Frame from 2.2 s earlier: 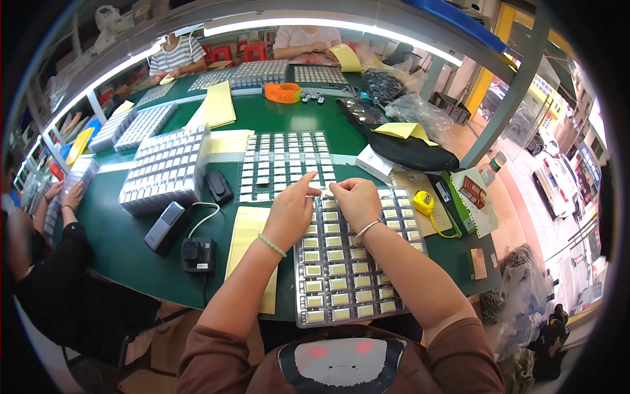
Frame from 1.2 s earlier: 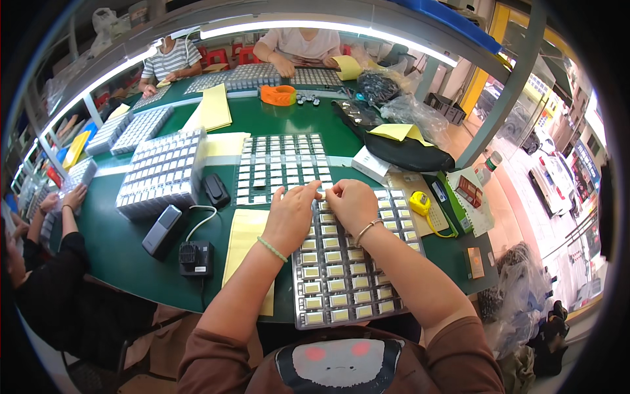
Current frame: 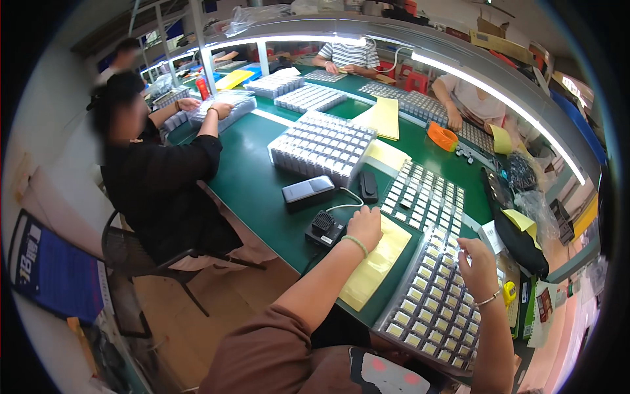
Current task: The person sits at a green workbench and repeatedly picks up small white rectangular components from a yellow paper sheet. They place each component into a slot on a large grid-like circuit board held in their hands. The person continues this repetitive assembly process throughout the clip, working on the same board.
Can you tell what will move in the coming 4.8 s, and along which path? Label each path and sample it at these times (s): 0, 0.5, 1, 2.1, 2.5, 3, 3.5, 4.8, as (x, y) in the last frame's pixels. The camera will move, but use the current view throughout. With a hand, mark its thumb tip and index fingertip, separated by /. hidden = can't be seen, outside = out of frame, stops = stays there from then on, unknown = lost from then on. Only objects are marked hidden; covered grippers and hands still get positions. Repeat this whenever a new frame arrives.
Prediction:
yellow paper sheet: (374, 264) (382, 258) (388, 271) (391, 271) (385, 273) (366, 266) (372, 248) (372, 248)
small rectangular sticker: hidden hidden hidden hidden hidden (481, 240) (476, 251) (462, 246)
left hand: (380, 234)/(373, 217) (394, 217)/(396, 206) (413, 221)/(410, 221) (406, 217)/(403, 222) (405, 215)/(401, 220) (378, 223)/(374, 204) (453, 252)/(470, 247) (449, 244)/(465, 237)
right hand: (463, 254)/(461, 244) (430, 245)/(431, 229) (424, 224)/(425, 217) (414, 229)/(418, 222) (416, 229)/(420, 225) (482, 241)/(482, 244) (479, 249)/(477, 253) (464, 250)/(464, 255)

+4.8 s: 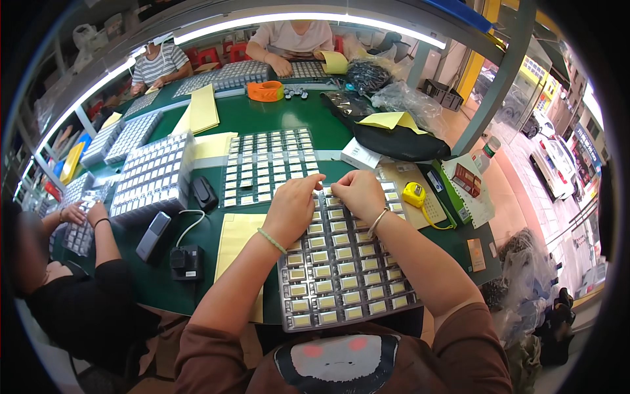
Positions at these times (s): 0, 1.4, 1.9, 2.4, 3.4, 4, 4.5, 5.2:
yellow paper sheet: (236, 248) (255, 265) (237, 271) (239, 285) (257, 260) (238, 251) stops
small rectangular sticker: hidden hidden hidden hidden (333, 175) (351, 186) stops
left hand: (308, 196)/(322, 178) (247, 228)/(230, 212) (215, 213)/(224, 209) (221, 212)/(233, 210) (233, 206)/(223, 201) (337, 196)/(345, 173) (332, 201)/(338, 174) (332, 205)/(350, 182)
right hand: (334, 188)/(338, 192) (336, 178)/(338, 175) (247, 215)/(239, 203) (231, 216)/(227, 207) (338, 174)/(340, 173) (358, 183)/(361, 184) (352, 185)/(355, 187) (352, 186)/(358, 185)

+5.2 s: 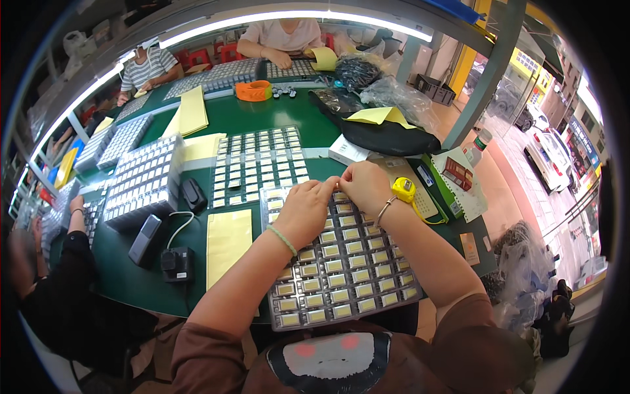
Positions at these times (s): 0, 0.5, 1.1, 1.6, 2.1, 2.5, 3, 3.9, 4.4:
yellow paper sheet: (228, 250) (228, 250) (246, 259) (240, 262) (229, 271) (232, 270) (241, 260) (226, 249) (226, 249)
small rectangular sticker: hidden hidden hidden hidden hidden hidden (230, 205) (316, 197) (352, 167)
left hand: (319, 202)/(337, 179) (318, 201)/(333, 178) (238, 233)/(224, 212) (218, 218)/(215, 212) (201, 206)/(206, 205) (204, 205)/(212, 206) (212, 207)/(208, 199) (308, 212)/(311, 202) (323, 189)/(304, 146)
right hand: (340, 183)/(346, 182) (349, 191)/(342, 188) (361, 204)/(350, 198) (302, 220)/(291, 214) (213, 207)/(208, 198) (212, 207)/(215, 203) (236, 203)/(242, 199) (325, 198)/(326, 194) (360, 172)/(362, 171)

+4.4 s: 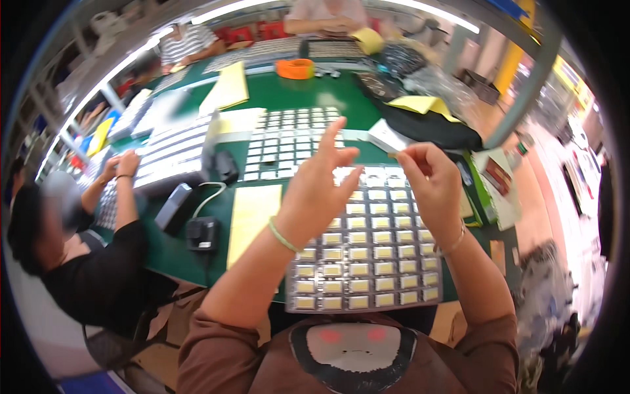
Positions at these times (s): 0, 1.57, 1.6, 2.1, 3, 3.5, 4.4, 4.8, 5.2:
yellow paper sheet: (254, 227) (254, 227) (254, 227) (254, 227) (268, 244) (273, 246) (241, 244) (252, 263) (243, 270)
small rectangular sticker: (392, 155) (390, 169) (391, 170) (394, 171) hidden hidden hidden hidden hidden
left hand: (360, 174)/(344, 127) (375, 183)/(391, 155) (376, 183)/(391, 157) (377, 182)/(393, 170) (267, 204)/(254, 184) (256, 202)/(247, 185) (217, 200)/(208, 179) (251, 231)/(227, 195) (246, 234)/(245, 225)
right hand: (400, 160)/(401, 161) (394, 168)/(399, 173) (394, 169)/(399, 173) (400, 169)/(412, 158) (411, 169)/(413, 162) (333, 238)/(316, 234) (328, 239)/(310, 233) (290, 228)/(269, 215) (271, 231)/(251, 215)

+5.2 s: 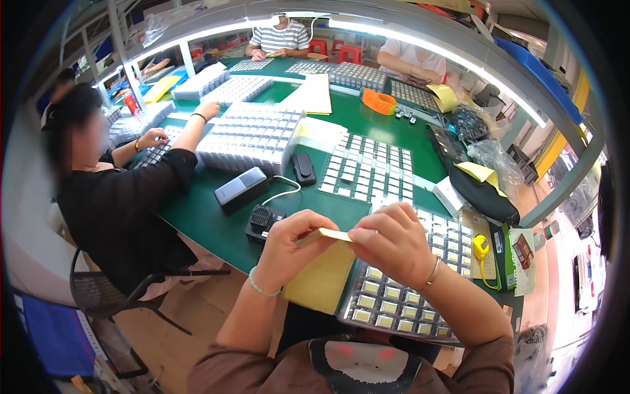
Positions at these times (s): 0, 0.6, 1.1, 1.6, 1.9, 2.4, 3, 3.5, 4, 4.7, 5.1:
yellow paper sheet: (323, 271) (322, 269) (326, 253) (323, 269) (318, 269) (310, 253) (319, 209) (334, 196) (326, 208) (332, 247) (334, 247)
left hand: (330, 238)/(331, 230) (326, 235)/(322, 222) (326, 230)/(318, 197) (326, 233)/(321, 226) (314, 245)/(317, 239) (318, 242)/(324, 230) (338, 246)/(317, 195) (328, 237)/(324, 207) (322, 224)/(317, 190) (327, 201)/(324, 196) (328, 197)/(325, 194)
right hand: (361, 242)/(355, 223) (358, 241)/(352, 230) (359, 215)/(351, 208) (359, 212)/(346, 216) (356, 213)/(338, 230) (354, 231)/(346, 223) (355, 217)/(362, 182) (366, 199)/(370, 162) (361, 219)/(358, 193) (374, 206)/(373, 194) (376, 204)/(376, 192)

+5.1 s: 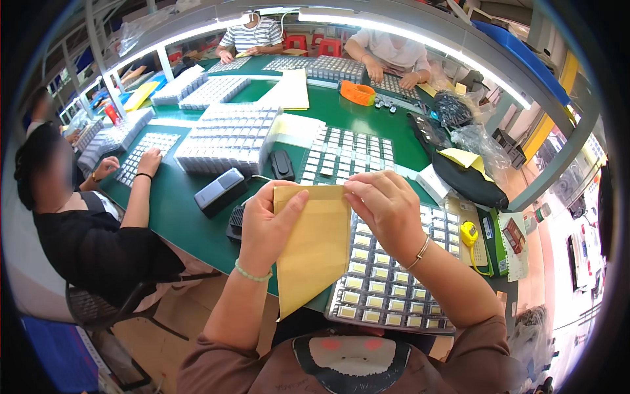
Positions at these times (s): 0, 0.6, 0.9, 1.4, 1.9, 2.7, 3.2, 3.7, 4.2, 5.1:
yellow paper sheet: (312, 244) (303, 243) (292, 236) (314, 212) stops
small rectangular sticker: hidden (383, 178) (446, 204) (446, 209) (446, 209) (444, 215) hidden hidden hidden hidden
left hand: (304, 193)/(301, 190) (301, 178)/(298, 178) (299, 185)/(293, 165) (434, 212)/(444, 199) (435, 219)/(448, 201) (433, 221)/(444, 218) (433, 219)/(445, 217) (419, 191)/(429, 170) (358, 231)/(343, 211) (323, 173)/(326, 164)
right hand: (354, 197)/(353, 185) (393, 182)/(396, 178) (450, 203)/(449, 204) (450, 210)/(449, 214) (449, 213)/(449, 216) (446, 214)/(449, 217) (451, 212)/(456, 212) (465, 234)/(458, 229) (456, 253)/(455, 237) (457, 266)/(457, 252)

